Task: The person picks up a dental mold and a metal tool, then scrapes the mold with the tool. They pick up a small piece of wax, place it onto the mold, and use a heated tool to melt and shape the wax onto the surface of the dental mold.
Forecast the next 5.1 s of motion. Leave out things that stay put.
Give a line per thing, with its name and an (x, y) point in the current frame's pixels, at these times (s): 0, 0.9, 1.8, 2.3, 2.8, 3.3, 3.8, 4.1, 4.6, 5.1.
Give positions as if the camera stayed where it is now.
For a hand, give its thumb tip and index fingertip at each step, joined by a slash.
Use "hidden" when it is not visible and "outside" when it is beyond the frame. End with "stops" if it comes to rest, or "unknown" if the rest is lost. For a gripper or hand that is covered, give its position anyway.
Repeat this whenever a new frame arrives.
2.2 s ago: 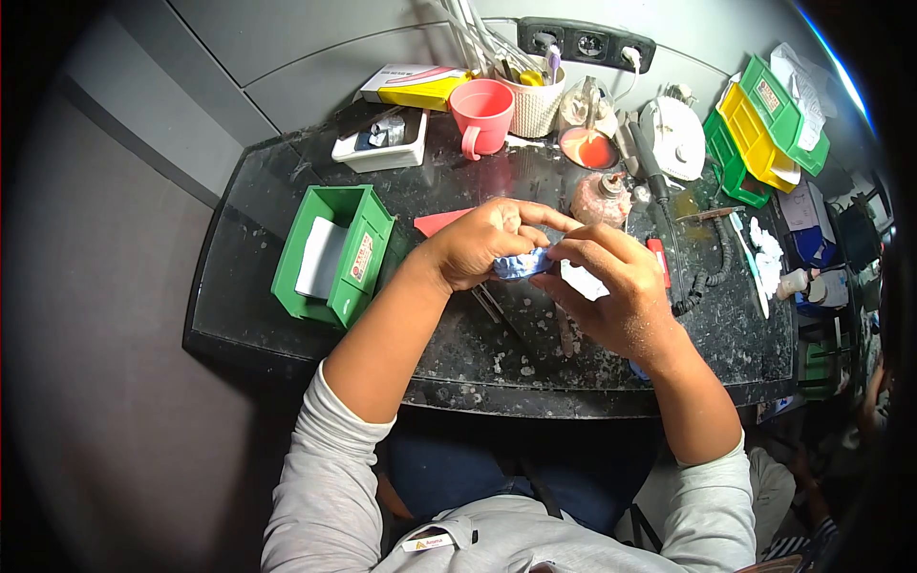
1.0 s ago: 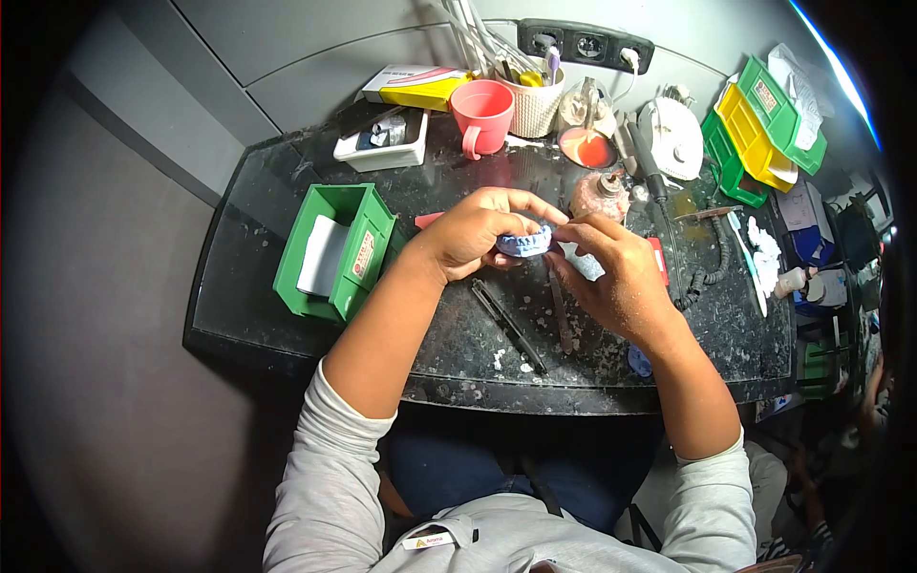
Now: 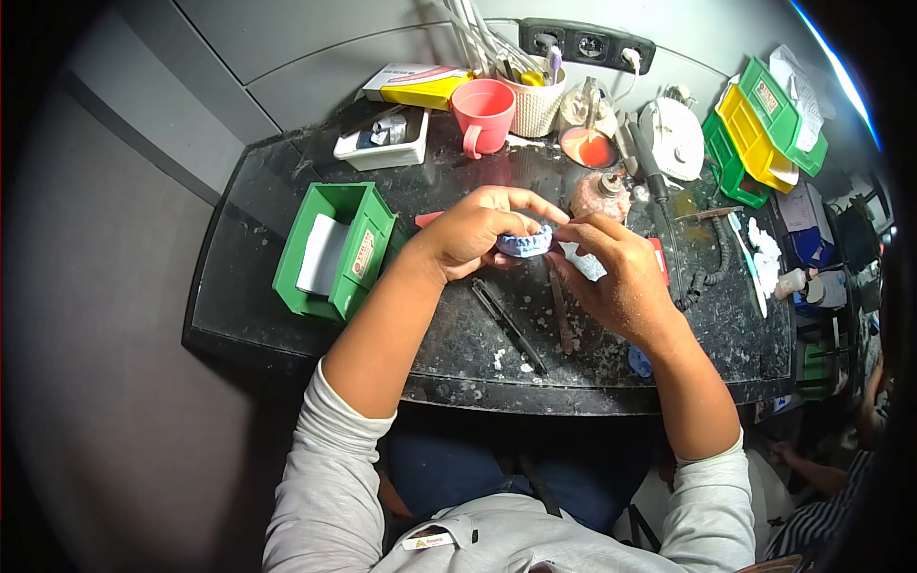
light blue dental mold with teeth: (524, 241) (521, 219) (516, 241) (518, 243) (518, 243) (517, 241) (518, 241) (531, 224) (532, 210) (530, 207)
thin metal wax carving tool: hidden hidden (640, 253) (645, 241) (650, 227) (686, 171) (678, 173) (676, 171) (673, 172) (683, 168)
left hand: (538, 225)/(561, 216) (520, 209)/(551, 192) (518, 227)/(550, 231) (519, 231)/(552, 235) (519, 230)/(552, 235) (518, 229)/(552, 232) (521, 228)/(552, 230) (538, 217)/(549, 205) (532, 200)/(537, 182) (529, 196)/(539, 178)

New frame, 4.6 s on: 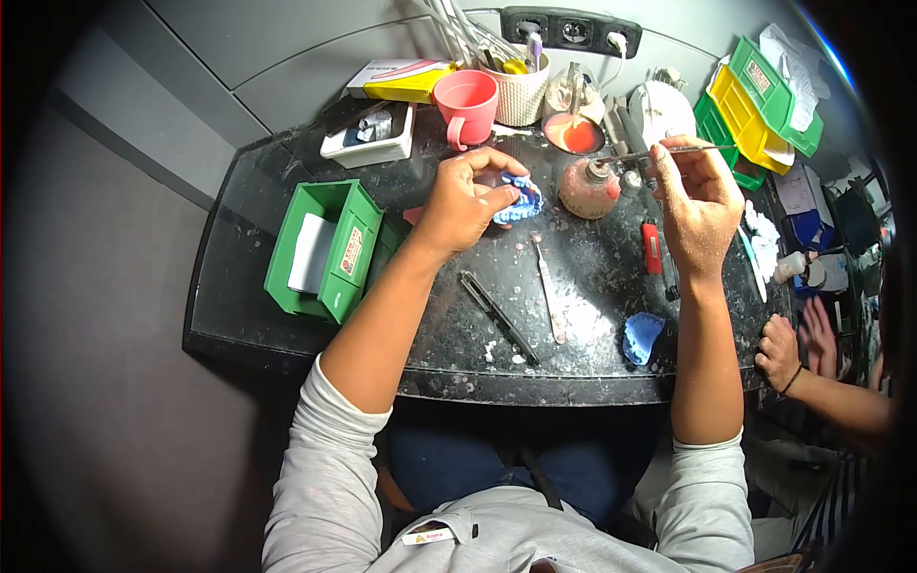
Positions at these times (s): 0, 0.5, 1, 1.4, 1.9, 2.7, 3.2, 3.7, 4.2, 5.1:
light blue dental mold with teeth: (517, 199) (515, 196) (516, 187) (497, 218) (497, 211) (485, 208) (468, 215) (462, 198) (455, 198) (462, 195)
thin metal wax carving tool: (661, 153) (670, 150) (666, 150) (674, 149) (669, 152) (668, 159) (666, 162) (668, 163) (669, 161) (687, 145)
left hand: (518, 189)/(522, 170) (513, 185)/(522, 166) (504, 167)/(521, 152) (507, 178)/(532, 181) (499, 193)/(528, 179) (481, 189)/(507, 128) (454, 194)/(492, 118) (444, 179)/(468, 112) (433, 177)/(461, 111) (446, 166)/(473, 121)
right hand: (656, 149)/(661, 141) (655, 147)/(660, 135) (649, 148)/(653, 137) (668, 139)/(671, 144) (666, 137)/(673, 155) (670, 135)/(673, 150) (669, 139)/(670, 150) (671, 137)/(672, 152) (674, 134)/(672, 153) (696, 134)/(692, 133)

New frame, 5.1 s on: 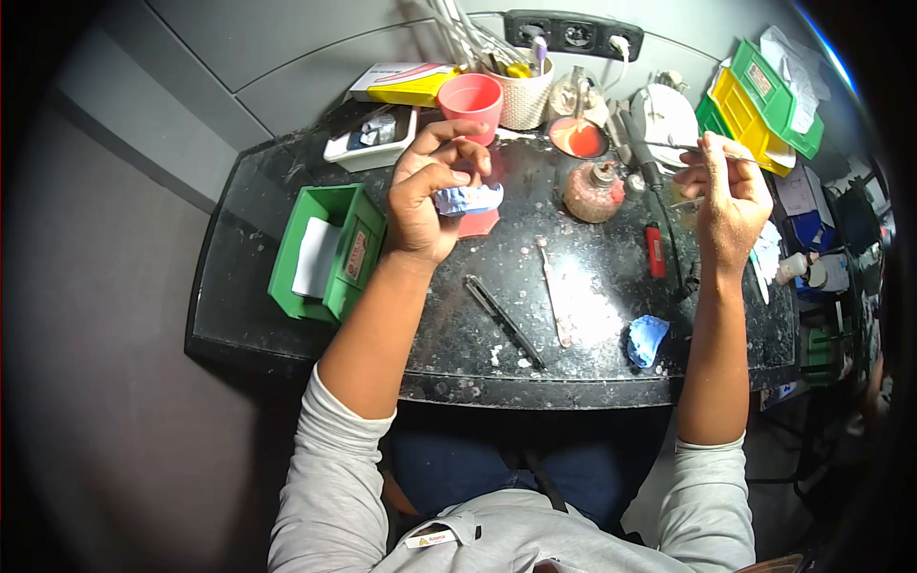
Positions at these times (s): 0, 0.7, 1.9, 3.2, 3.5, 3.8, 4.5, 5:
light blue dental mold with teeth: (468, 199) (513, 175) (532, 215) (536, 220) (528, 211) (522, 205) (516, 203) (526, 198)
thin metal wax carving tool: (691, 149) (668, 149) (664, 177) (651, 187) (671, 165) (671, 158) (679, 156) (671, 170)
left hand: (453, 171)/(479, 125) (497, 158)/(503, 146) (513, 160)/(547, 191) (517, 163)/(551, 201) (507, 155)/(545, 193) (500, 153)/(541, 189) (495, 146)/(537, 189) (559, 237)/(550, 185)
right hand: (700, 138)/(696, 137) (677, 138)/(669, 135) (687, 155)/(666, 160) (667, 161)/(652, 169) (679, 142)/(670, 152) (679, 142)/(671, 144) (690, 141)/(679, 140) (663, 156)/(658, 162)

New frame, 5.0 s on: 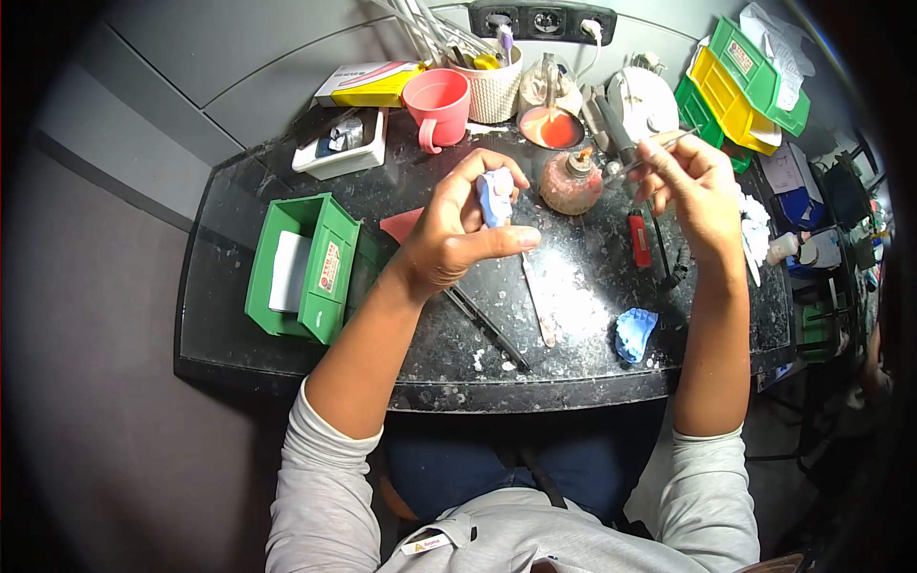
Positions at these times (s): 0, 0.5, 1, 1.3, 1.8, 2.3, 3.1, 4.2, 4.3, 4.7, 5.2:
light blue dental mold with teeth: (496, 198) (504, 199) (505, 200) (509, 206) (515, 212) (514, 211) (514, 211) (513, 210) (513, 209) (523, 232) (489, 182)
thin metal wax carving tool: (652, 156) (644, 136) (661, 140) (660, 174) (638, 184) (637, 184) (638, 182) (637, 182) (637, 183) (641, 193) (611, 241)
left hand: (533, 237)/(521, 181) (538, 239)/(533, 187) (536, 241)/(534, 190) (546, 249)/(537, 196) (547, 261)/(540, 200) (558, 256)/(541, 203) (559, 254)/(539, 204) (555, 253)/(538, 203) (556, 252)/(538, 202) (551, 287)/(550, 223) (523, 208)/(498, 170)
right hand: (642, 142)/(637, 148) (653, 136)/(647, 121) (673, 126)/(668, 123) (663, 152)/(657, 151) (637, 171)/(635, 160) (637, 173)/(635, 163) (634, 172)/(634, 165) (636, 171)/(633, 164) (639, 170)/(635, 162) (632, 148)/(648, 179) (593, 199)/(611, 206)

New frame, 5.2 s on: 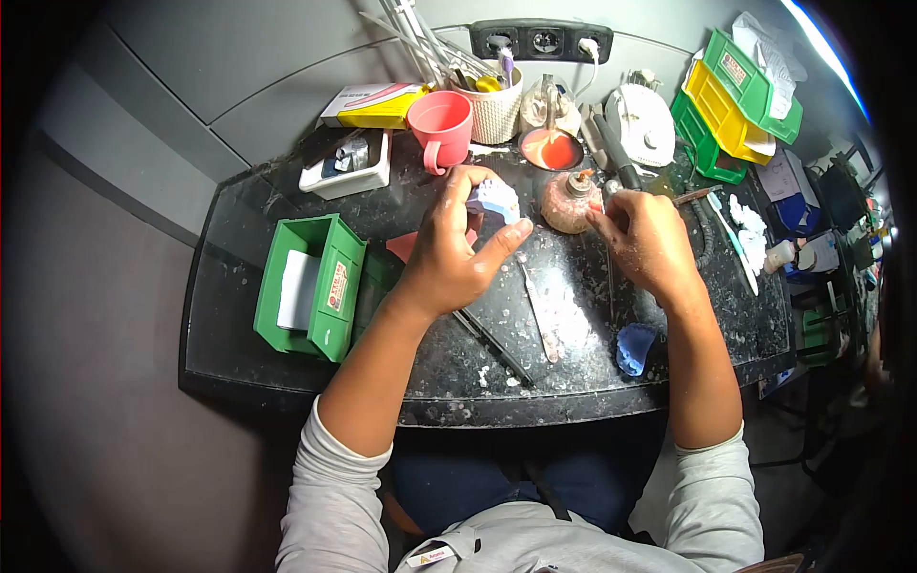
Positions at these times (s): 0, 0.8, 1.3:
light blue dental mold with teeth: (493, 205) (522, 232) (520, 233)
left hand: (526, 229)/(501, 192) (543, 243)/(517, 212) (538, 247)/(514, 209)
right hand: (593, 218)/(610, 224) (546, 243)/(543, 216) (544, 242)/(542, 217)

